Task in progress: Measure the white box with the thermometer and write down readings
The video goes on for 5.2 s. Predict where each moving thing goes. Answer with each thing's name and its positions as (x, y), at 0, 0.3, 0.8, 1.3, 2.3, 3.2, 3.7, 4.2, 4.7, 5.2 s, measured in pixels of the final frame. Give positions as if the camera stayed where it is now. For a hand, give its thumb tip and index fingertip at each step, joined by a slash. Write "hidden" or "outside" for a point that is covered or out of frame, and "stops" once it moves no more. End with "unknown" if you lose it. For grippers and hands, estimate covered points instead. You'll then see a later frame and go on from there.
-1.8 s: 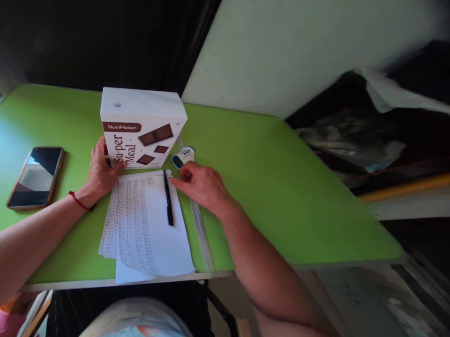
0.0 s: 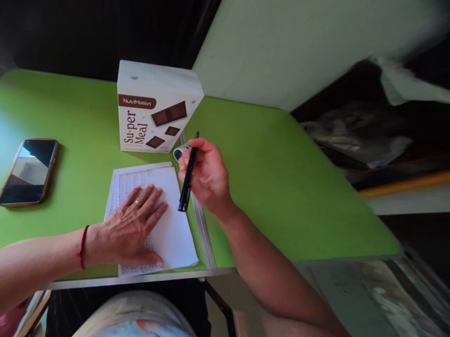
black pen: (189, 172) (206, 172) (188, 180) (186, 180) (188, 179) stops
right hand: (178, 168)/(184, 147) (173, 160)/(164, 168) (159, 175)/(163, 181) (158, 174)/(162, 181) (160, 174)/(163, 180) (162, 174)/(164, 181) stops

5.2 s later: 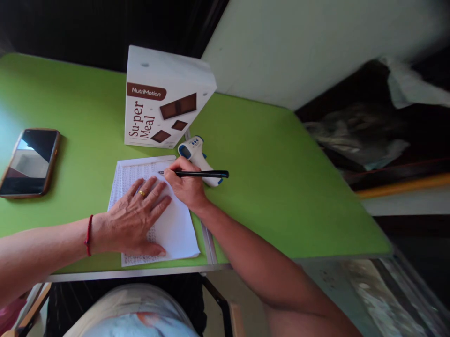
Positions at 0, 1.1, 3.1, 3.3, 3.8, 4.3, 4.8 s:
white Super Meal box: (165, 102) (165, 102) (156, 102) (154, 104) stops
black pen: (194, 173) (193, 173) (177, 201) stops
white and blue infrared thermometer: (198, 157) (198, 157) (198, 157) (198, 157) (195, 155) (212, 137) (173, 163)

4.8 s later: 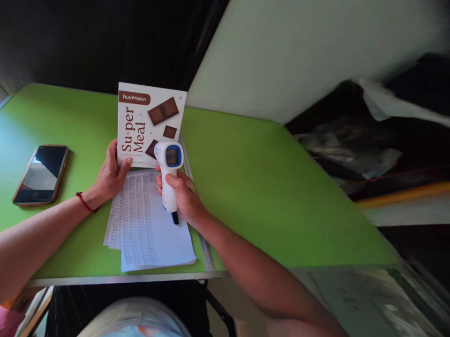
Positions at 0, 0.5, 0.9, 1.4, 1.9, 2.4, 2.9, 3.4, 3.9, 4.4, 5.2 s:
white and blue infrared thermometer: (169, 174) (163, 176) (163, 176) (163, 176) (163, 176) (162, 176) (161, 176) (178, 170) (199, 162) (200, 157) (193, 167)
left hand: (131, 161)/(125, 142) (132, 163)/(126, 142) (132, 163)/(127, 143) (132, 163)/(128, 144) (132, 163)/(127, 143) (132, 162)/(127, 143) (131, 161)/(127, 142) (130, 162)/(125, 141) (129, 160)/(125, 139) (132, 162)/(126, 139) (126, 165)/(118, 135)
right hand: (163, 176)/(156, 173) (153, 178)/(150, 180) (153, 178)/(150, 180) (154, 178)/(151, 180) (153, 178)/(151, 179) (150, 179)/(155, 183) (149, 179)/(153, 184) (167, 171)/(162, 172) (181, 166)/(171, 161) (183, 159)/(187, 163) (185, 171)/(194, 167)

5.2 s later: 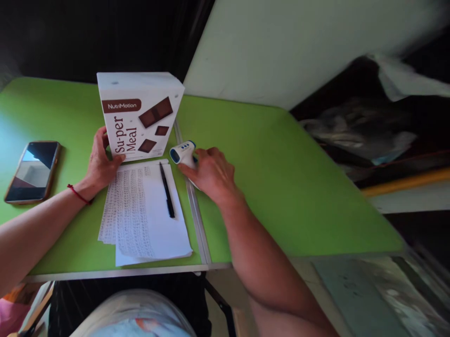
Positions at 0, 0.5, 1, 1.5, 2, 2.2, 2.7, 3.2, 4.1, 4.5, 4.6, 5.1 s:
black pen: (167, 190) (172, 190) (211, 189) (187, 179) stops
left hand: (121, 160)/(111, 129) (114, 151)/(98, 136) (158, 224)/(149, 200) (157, 227)/(150, 197) stops
right hand: (182, 164)/(191, 159) (167, 179)/(163, 172) (177, 166)/(164, 165) (159, 176)/(162, 177) (158, 176)/(159, 183) (157, 177)/(158, 183) (158, 177)/(160, 183) stops

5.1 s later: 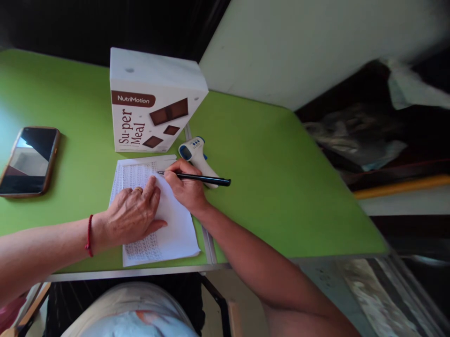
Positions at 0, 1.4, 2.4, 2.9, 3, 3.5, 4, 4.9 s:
white Super Meal box: (154, 106) (154, 106) (154, 106) (149, 108) (150, 107) (142, 107) stops
black pen: (195, 178) (193, 177) (176, 180) stops
white and blue infrared thermometer: (198, 159) (198, 159) (198, 159) (198, 159) (198, 159) (198, 159) (194, 147) (163, 167)
left hand: (159, 221)/(154, 191) (159, 221)/(154, 191) (133, 152)/(117, 145) (130, 159)/(115, 126) (131, 161)/(118, 126) (127, 145)/(110, 129) (127, 146)/(114, 122) (127, 147)/(117, 122)
right hand: (167, 171)/(169, 178) (168, 171)/(169, 177) (183, 163)/(165, 157) (170, 166)/(175, 130) (168, 166)/(174, 129) (171, 168)/(187, 130) (184, 158)/(191, 154) (154, 169)/(147, 173)

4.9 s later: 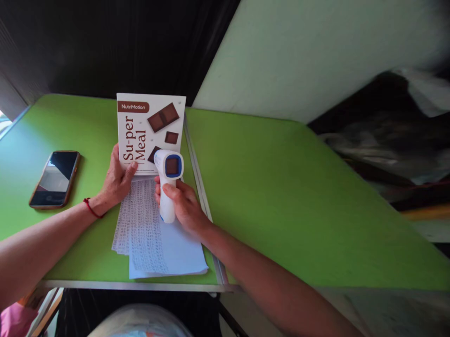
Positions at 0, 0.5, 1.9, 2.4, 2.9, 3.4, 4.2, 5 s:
black pen: (183, 197) (183, 197) (183, 197) (183, 197) (183, 197) (183, 197) hidden (205, 192)
white and blue infrared thermometer: (168, 183) (168, 182) (166, 183) (184, 179) (201, 169) (202, 169) (199, 171) (199, 171)
left hand: (137, 165)/(129, 144) (137, 164)/(129, 144) (137, 165)/(130, 145) (137, 163)/(127, 143) (134, 160)/(119, 134) (131, 163)/(120, 141) (168, 241)/(158, 215) (168, 240)/(163, 206)
right hand: (160, 184)/(155, 188) (159, 184)/(155, 189) (157, 187)/(158, 193) (170, 182)/(169, 186) (194, 175)/(199, 176) (190, 172)/(198, 166) unknown

